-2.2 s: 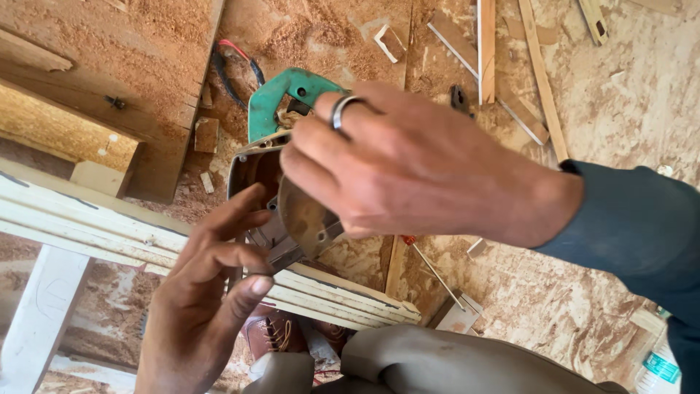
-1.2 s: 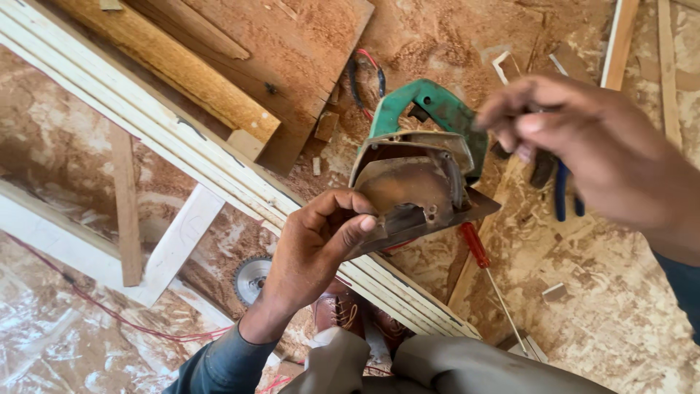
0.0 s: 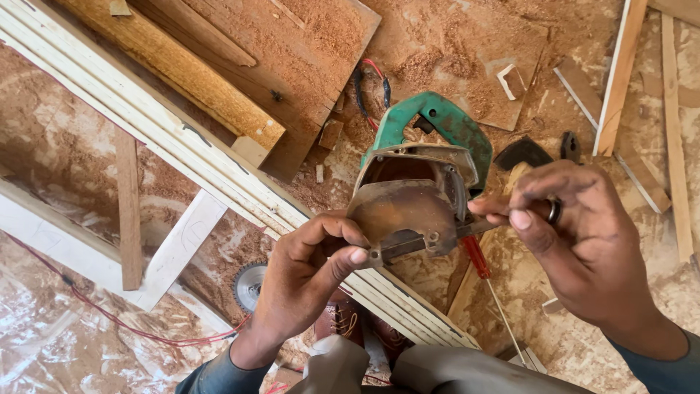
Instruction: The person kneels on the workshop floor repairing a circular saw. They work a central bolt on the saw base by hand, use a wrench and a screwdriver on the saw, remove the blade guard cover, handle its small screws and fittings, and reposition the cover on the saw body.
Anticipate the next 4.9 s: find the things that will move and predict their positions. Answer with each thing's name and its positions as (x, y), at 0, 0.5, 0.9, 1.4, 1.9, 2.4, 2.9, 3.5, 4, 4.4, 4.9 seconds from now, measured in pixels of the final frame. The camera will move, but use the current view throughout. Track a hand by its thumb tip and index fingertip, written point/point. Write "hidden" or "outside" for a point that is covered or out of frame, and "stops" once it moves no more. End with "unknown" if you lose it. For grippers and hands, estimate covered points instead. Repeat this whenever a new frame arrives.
small metal screw: (498, 226) (492, 245) (489, 248) (471, 256) (452, 265) (448, 247) hidden hidden hidden hidden hidden
left hand: (360, 255)/(361, 248) (361, 263)/(362, 255) (358, 262)/(358, 253) (361, 262)/(360, 253) (368, 268)/(365, 258) stops
right hand: (520, 221)/(524, 195) (513, 247)/(523, 230) (509, 249)/(526, 234) (498, 263)/(513, 244) (469, 274)/(486, 260) (460, 259)/(478, 246) (457, 251)/(468, 207) (451, 256)/(453, 217) (449, 253)/(453, 218) (449, 254)/(445, 214) (442, 259)/(430, 222)

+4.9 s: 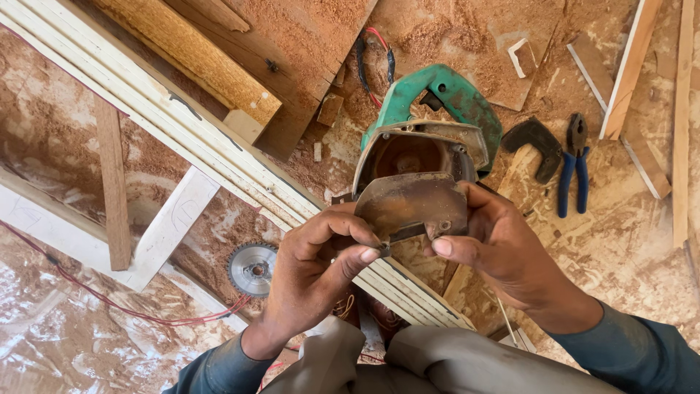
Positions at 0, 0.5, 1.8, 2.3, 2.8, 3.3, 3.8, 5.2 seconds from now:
rusty metal blade guard cover plate: (412, 204) (421, 207) (426, 207) (414, 199) (417, 190) (428, 185) (450, 168) (442, 172)
small metal screw: hidden hidden hidden hidden (446, 223) (456, 217) (476, 202) (467, 209)
small metal screw: (334, 259) hidden hidden hidden hidden hidden (348, 230) hidden
left hand: (373, 253)/(371, 242) (384, 255)/(379, 244) (393, 251)/(387, 242) (379, 246)/(377, 236) (385, 253)/(381, 239) (349, 233)/(351, 221) (337, 219)/(353, 219) (395, 246)/(399, 223)
right hand: (445, 244)/(432, 205) (413, 263)/(400, 218) (410, 263)/(397, 213) (458, 242)/(434, 228) (460, 233)/(444, 229) (472, 230)/(455, 218) (493, 216)/(476, 204) (483, 219)/(466, 208)

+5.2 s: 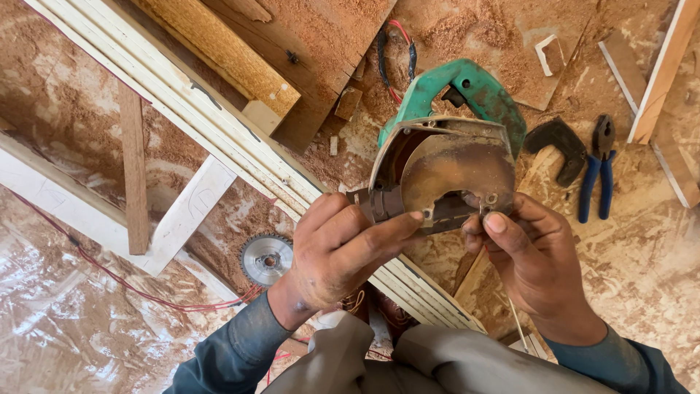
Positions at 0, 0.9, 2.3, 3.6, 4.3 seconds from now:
rusty metal blade guard cover plate: (458, 171) (532, 133) (531, 136) (521, 140) (520, 138)
small metal screw: (482, 210) (545, 183) (545, 184) (538, 186) (536, 185)
left hand: (408, 244)/(413, 220) (385, 203)/(397, 184) (388, 200)/(393, 184) (392, 192)/(394, 187) (401, 188)/(394, 175)
right hand: (499, 221)/(482, 209) (559, 200)/(547, 185) (559, 199)/(545, 181) (551, 198)/(541, 182) (550, 198)/(538, 181)

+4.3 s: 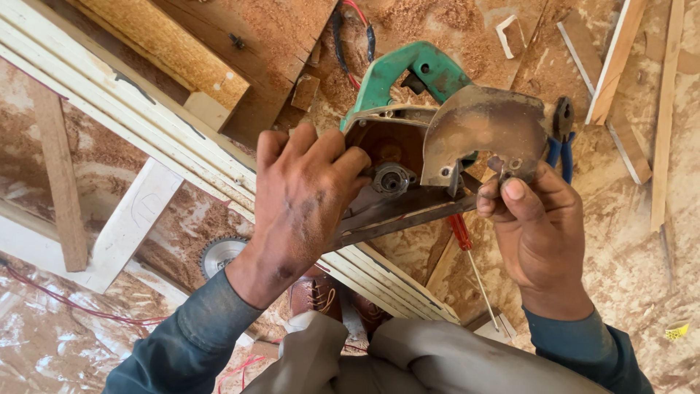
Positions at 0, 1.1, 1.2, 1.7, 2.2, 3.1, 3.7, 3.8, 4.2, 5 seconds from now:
rusty metal blade guard cover plate: (485, 127) (488, 125) (488, 124) (487, 125) (487, 124) (513, 147) (462, 154) (444, 153) (384, 163) (383, 158)
small metal screw: (502, 174) (505, 171) (505, 170) (504, 170) (504, 170) (534, 190) hidden hidden hidden hidden
left hand: (366, 185)/(359, 171) (367, 148)/(361, 156) (366, 150)/(361, 155) (362, 150)/(359, 157) (370, 145)/(362, 165) (425, 243)/(421, 220) (404, 251)/(398, 223) (387, 243)/(385, 214) (340, 219)/(336, 200) (350, 197)/(351, 188)
right hand: (516, 188)/(504, 170) (516, 184)/(506, 166) (517, 183)/(508, 167) (516, 183)/(506, 169) (516, 184)/(506, 170) (551, 206)/(535, 178) (523, 225)/(499, 202) (525, 221)/(492, 197) (505, 176)/(488, 164) (434, 197)/(430, 179)

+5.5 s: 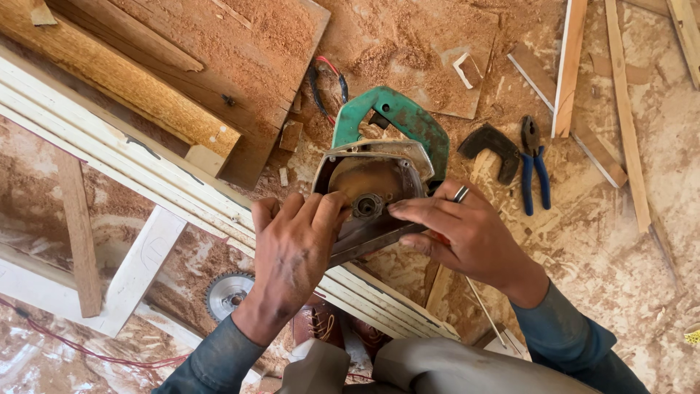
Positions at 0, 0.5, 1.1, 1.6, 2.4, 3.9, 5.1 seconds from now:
left hand: (343, 213)/(337, 199) (335, 214)/(338, 202) (333, 227)/(325, 221) (334, 227)/(328, 219) (335, 226)/(328, 219) (340, 222)/(344, 208) (288, 270)/(371, 214)
right hand: (402, 246)/(398, 214) (404, 253)/(398, 217) (404, 257)/(396, 202) (403, 259)/(393, 205) (405, 263)/(393, 211) (409, 256)/(400, 205) (370, 280)/(371, 264)

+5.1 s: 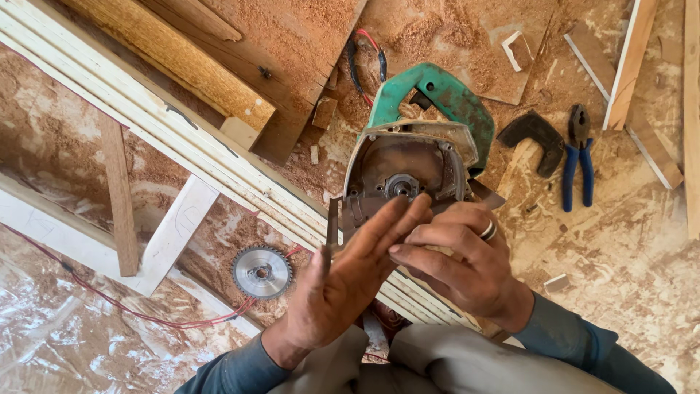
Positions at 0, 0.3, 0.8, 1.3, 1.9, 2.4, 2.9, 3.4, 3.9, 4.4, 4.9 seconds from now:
small metal screw: hidden hidden (408, 274) (416, 265) (442, 311) (429, 280) (417, 277) hidden hidden hidden hidden
left hand: (317, 247)/(402, 198) (401, 307)/(394, 249) (401, 284)/(392, 267) (411, 278)/(402, 261) (426, 320)/(424, 301) (406, 307)/(422, 285) (387, 297)/(411, 275) (372, 219)/(370, 200) (369, 205)/(370, 184) (377, 202)/(374, 183) (375, 201)/(376, 183)
right hand: (394, 264)/(397, 249) (407, 265)/(420, 252) (418, 286)/(415, 269) (422, 274)/(428, 257) (441, 306)/(451, 305) (431, 285)/(437, 272) (424, 281)/(425, 269) (429, 267)/(431, 256) (440, 267)/(441, 255) (445, 266)/(447, 253) (447, 266)/(449, 253)

